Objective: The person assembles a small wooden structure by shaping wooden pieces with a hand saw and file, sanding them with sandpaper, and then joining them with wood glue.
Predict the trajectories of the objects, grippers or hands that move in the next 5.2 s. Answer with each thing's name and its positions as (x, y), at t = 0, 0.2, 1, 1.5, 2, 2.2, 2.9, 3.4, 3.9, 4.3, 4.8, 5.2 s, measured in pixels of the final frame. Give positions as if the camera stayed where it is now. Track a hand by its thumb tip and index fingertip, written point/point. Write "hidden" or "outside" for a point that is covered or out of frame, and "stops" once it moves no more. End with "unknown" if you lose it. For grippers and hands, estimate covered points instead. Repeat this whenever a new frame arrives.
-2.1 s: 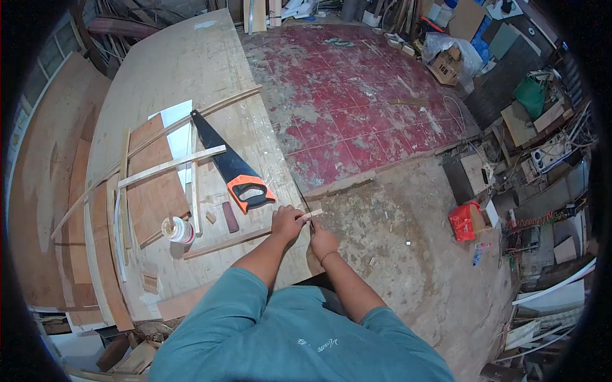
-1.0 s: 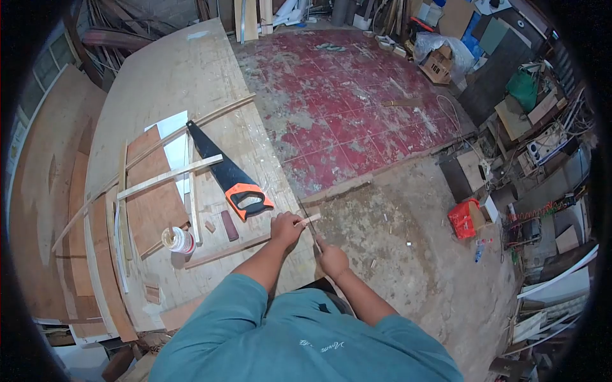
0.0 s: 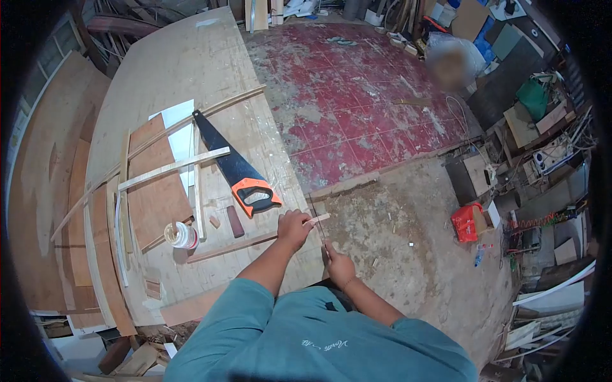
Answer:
thin saw blade with black handle: (320, 234) (315, 219) (321, 230) (314, 216) (324, 233) (313, 212) (314, 212) (318, 233) (320, 229) (322, 235) (322, 233) (321, 229)
left hand: (313, 224)/(309, 222) (312, 223)/(309, 221) (312, 224)/(308, 205) (313, 223)/(312, 209) (314, 224)/(310, 206) (314, 225)/(312, 207) (314, 223)/(310, 206) (328, 209)/(325, 207) (328, 211)/(322, 212) stops
right hand: (325, 252)/(324, 240) (320, 238)/(320, 225) (328, 244)/(325, 237) (323, 232)/(319, 220) (328, 250)/(329, 238) (321, 230)/(320, 221) (320, 234)/(319, 223) (323, 242)/(321, 224) (326, 247)/(325, 237) (327, 253)/(328, 246) (327, 248)/(328, 240) (324, 244)/(324, 238)

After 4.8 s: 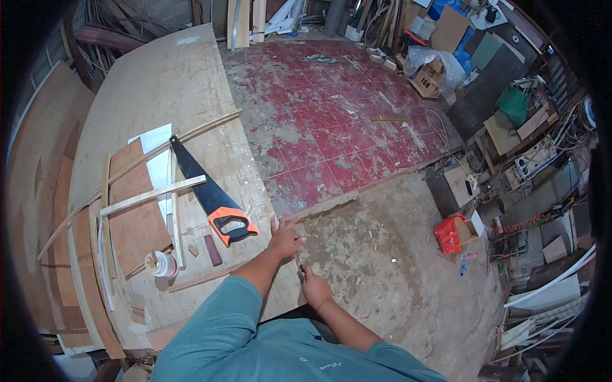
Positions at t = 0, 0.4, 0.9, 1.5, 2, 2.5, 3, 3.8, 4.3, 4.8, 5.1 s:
long wooden strip: (237, 267) (237, 267) (238, 266) (232, 274) (234, 267) (237, 263) (237, 265) (206, 268) (122, 309) (115, 334) (109, 331)
thin saw blade with black handle: (298, 262) (297, 257) (295, 257) (294, 262) (295, 255) (298, 263) (319, 293) (294, 271) (196, 251) stops
left hand: (304, 240)/(300, 240) (303, 240)/(299, 240) (303, 239)/(299, 240) (302, 236)/(298, 237) (302, 240)/(299, 239) (305, 239)/(301, 239) (304, 240)/(301, 240) (252, 248)/(250, 245) (188, 313)/(180, 298) (179, 338)/(170, 322) (179, 345)/(169, 328)
right hand: (304, 276)/(304, 268) (301, 272)/(301, 265) (299, 268)/(300, 260) (297, 274)/(296, 264) (296, 263)/(299, 256) (300, 275)/(304, 268) (334, 326)/(335, 316) (295, 282)/(297, 268) (220, 287)/(204, 278) (201, 330)/(191, 315) (200, 340)/(191, 323)

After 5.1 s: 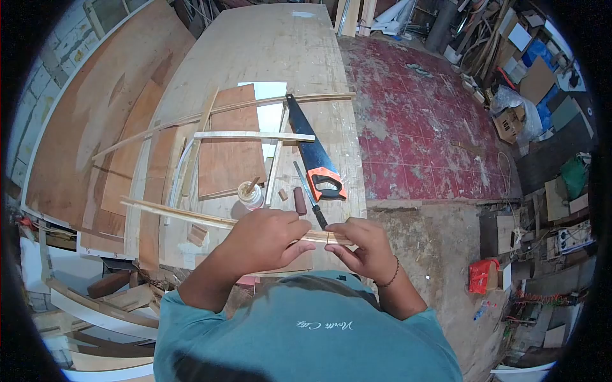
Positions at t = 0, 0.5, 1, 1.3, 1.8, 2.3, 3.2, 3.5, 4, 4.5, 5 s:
long wooden strip: (226, 223) (227, 221) (238, 213) (232, 218) (237, 224) (258, 223) stops
small wooden block: hidden hidden (343, 250) (343, 233) (350, 234) (345, 244) (321, 249) (322, 257) (321, 259) (319, 246) (316, 228)
left hand: (309, 247)/(303, 232) (311, 253)/(299, 242) (312, 256)/(298, 244) (317, 240)/(303, 230) (310, 243)/(299, 239) (307, 244)/(305, 235) (320, 256)/(326, 243) (327, 267)/(329, 255) (326, 272)/(325, 257) (319, 253)/(319, 246) (310, 231)/(313, 232)
right hand: (330, 248)/(332, 230) (331, 260)/(331, 241) (337, 261)/(333, 247) (334, 241)/(337, 226) (356, 239)/(343, 232) (343, 259)/(342, 232) (331, 260)/(336, 237) (335, 258)/(333, 247) (335, 257)/(336, 254) (329, 239)/(326, 242) (320, 236)/(316, 223)

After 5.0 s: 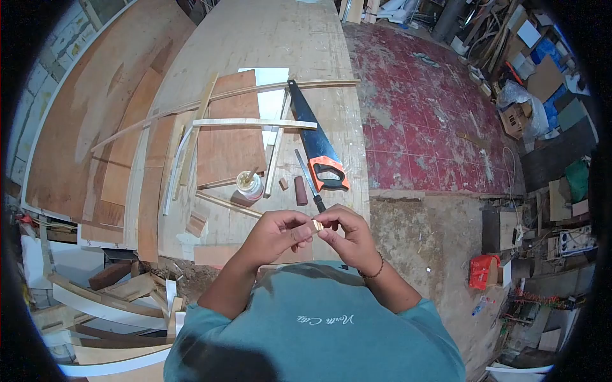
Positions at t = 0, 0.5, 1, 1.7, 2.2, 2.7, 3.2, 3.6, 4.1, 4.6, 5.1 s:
thin saw blade with black handle: (308, 179) (310, 178) (333, 202) (277, 214) (302, 196) (273, 211) (283, 195) (284, 191) (362, 164) (406, 179) (384, 216)
small wooden block: (316, 225) (302, 223) (294, 219) (305, 236) (304, 229) (306, 233) (297, 221) (301, 224) (313, 206) (364, 232) (372, 215)
left hand: (309, 229)/(313, 229) (298, 215)/(305, 216) (288, 216)/(298, 215) (316, 251)/(321, 228) (313, 243)/(315, 218) (318, 245)/(323, 222) (313, 231)/(314, 212) (315, 228)/(315, 212) (308, 210)/(312, 197) (369, 237)/(368, 227) (374, 216)/(371, 213)
right hand: (320, 234)/(315, 220) (318, 216)/(325, 205) (333, 214)/(332, 212) (339, 248)/(336, 237) (341, 249)/(342, 240) (333, 241)/(334, 236) (330, 235)/(336, 233) (327, 232)/(333, 233) (359, 226)/(348, 222) (378, 229)/(374, 231) (381, 238)/(378, 238)

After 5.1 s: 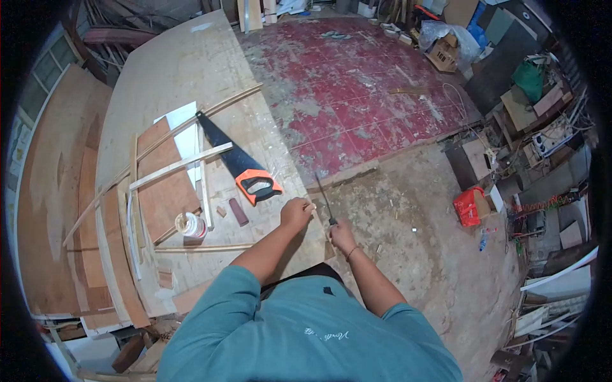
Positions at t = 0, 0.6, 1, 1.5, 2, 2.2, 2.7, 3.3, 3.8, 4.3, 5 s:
thin saw blade with black handle: (326, 202) (318, 208) (317, 210) (316, 206) (313, 203) (316, 209) (316, 212) (336, 169) (275, 169) (221, 189) (251, 211)
small wooden block: (310, 207) (310, 208) (312, 208) (312, 207) (312, 207) (313, 209) (313, 208) (314, 207) (265, 241) (227, 263) (229, 255)
left hand: (312, 207)/(309, 206) (313, 209)/(309, 208) (314, 210)/(311, 207) (314, 211)/(310, 208) (312, 211)/(310, 207) (312, 210)/(310, 206) (314, 212)/(310, 211) (312, 213)/(313, 205) (262, 250)/(263, 238) (222, 264)/(227, 258) (222, 255)/(228, 245)
right hand: (333, 225)/(331, 226) (326, 227)/(327, 213) (322, 228)/(320, 216) (322, 219)/(318, 209) (318, 213)/(316, 208) (321, 216)/(319, 210) (320, 219)/(317, 212) (333, 212)/(331, 206) (271, 243)/(267, 236) (233, 249)/(234, 251) (235, 261)/(224, 242)

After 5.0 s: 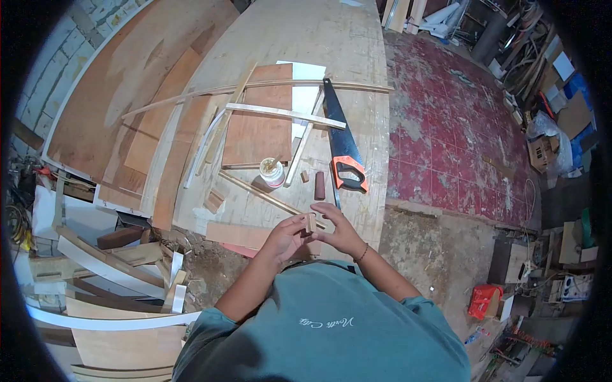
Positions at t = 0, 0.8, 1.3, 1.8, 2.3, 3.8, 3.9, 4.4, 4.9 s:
small wooden block: (310, 223) (375, 223) (318, 206) (310, 188) (303, 178) (302, 174) (278, 198) (286, 188) (278, 179)
dark red sandpaper: (319, 185) (324, 182) (300, 201) (294, 186) (285, 161) (282, 187) (283, 179) (274, 183) (269, 181)
left hand: (303, 219)/(312, 214) (326, 188)/(322, 185) (299, 203)/(308, 198) (291, 191)/(298, 178) (277, 178)/(296, 163) (262, 182)/(291, 172) (261, 180)/(290, 170) (250, 178)/(288, 168) (244, 174)/(280, 162)
right hand: (314, 231)/(314, 210) (367, 229)/(369, 217) (320, 207)/(315, 201) (308, 195)/(306, 184) (298, 184)/(301, 172) (295, 186)/(300, 177) (276, 210)/(279, 203) (283, 203)/(286, 198) (272, 189)/(277, 185)

